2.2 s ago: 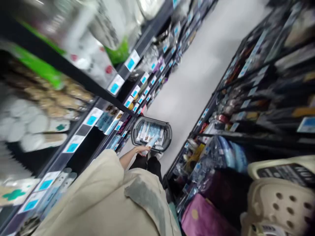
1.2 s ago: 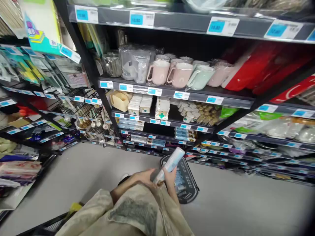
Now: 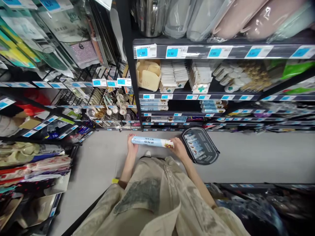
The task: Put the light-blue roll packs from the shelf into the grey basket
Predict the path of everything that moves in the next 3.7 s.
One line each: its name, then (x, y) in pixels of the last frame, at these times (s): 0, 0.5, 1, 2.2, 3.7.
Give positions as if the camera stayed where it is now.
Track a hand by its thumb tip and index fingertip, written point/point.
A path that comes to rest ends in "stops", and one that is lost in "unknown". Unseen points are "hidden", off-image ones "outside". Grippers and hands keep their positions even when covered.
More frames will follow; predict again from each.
light-blue roll pack: (153, 142) (152, 150) (160, 148) (155, 147) (154, 147)
left hand: (134, 135)/(131, 135) (137, 138)/(134, 137) (147, 135)/(144, 134) unknown
right hand: (171, 147)/(168, 141) (168, 161)/(169, 157) (176, 161)/(176, 157) (168, 158)/(168, 151) (165, 160)/(167, 156)

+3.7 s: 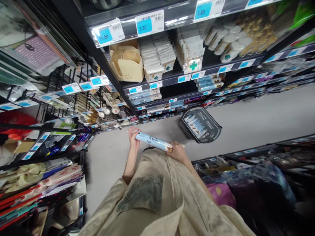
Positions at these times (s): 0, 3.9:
left hand: (138, 131)/(133, 127) (152, 146)/(153, 146)
right hand: (168, 151)/(169, 147) (186, 153)/(184, 153)

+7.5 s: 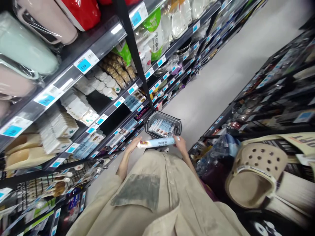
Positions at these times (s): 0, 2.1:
light-blue roll pack: (157, 142) (148, 142)
right hand: (173, 135)/(173, 140) (163, 143)/(161, 137)

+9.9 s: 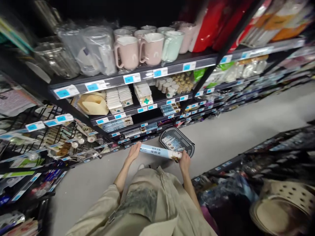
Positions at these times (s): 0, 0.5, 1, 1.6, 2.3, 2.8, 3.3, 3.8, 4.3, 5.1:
light-blue roll pack: (160, 152) (164, 163) (171, 163) (174, 162) (176, 163) (175, 163) (174, 163) (165, 159) (158, 166) (159, 164)
left hand: (140, 143)/(140, 148) (142, 154)/(143, 158) (150, 155)/(152, 160) (150, 154)/(152, 158) (153, 155)/(156, 156) (150, 157)/(154, 158) (150, 156)/(153, 158) (141, 148)/(140, 148) (145, 158)/(141, 148) (145, 164)/(139, 157)

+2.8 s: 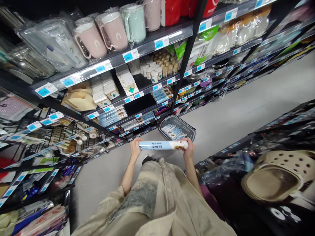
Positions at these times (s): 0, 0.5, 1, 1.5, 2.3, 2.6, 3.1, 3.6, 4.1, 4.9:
light-blue roll pack: (163, 145) (162, 145) (153, 142) (147, 149) (147, 147) (148, 142) (148, 144) (148, 144) stops
left hand: (138, 141)/(142, 143) (138, 141)/(141, 143) (129, 135)/(130, 136) (129, 142)/(128, 134) (127, 146)/(123, 142) (126, 137)/(123, 137) (129, 136)/(124, 134) (129, 136)/(125, 136) (130, 137)/(126, 141) (129, 136)/(128, 140)
right hand: (188, 138)/(181, 140) (185, 139)/(184, 137) (172, 147)/(173, 138) (165, 160)/(162, 155) (165, 151)/(162, 144) (168, 143)/(165, 139) (166, 148)/(165, 145) (166, 148)/(165, 145) (166, 150)/(166, 146) (166, 152)/(166, 148)

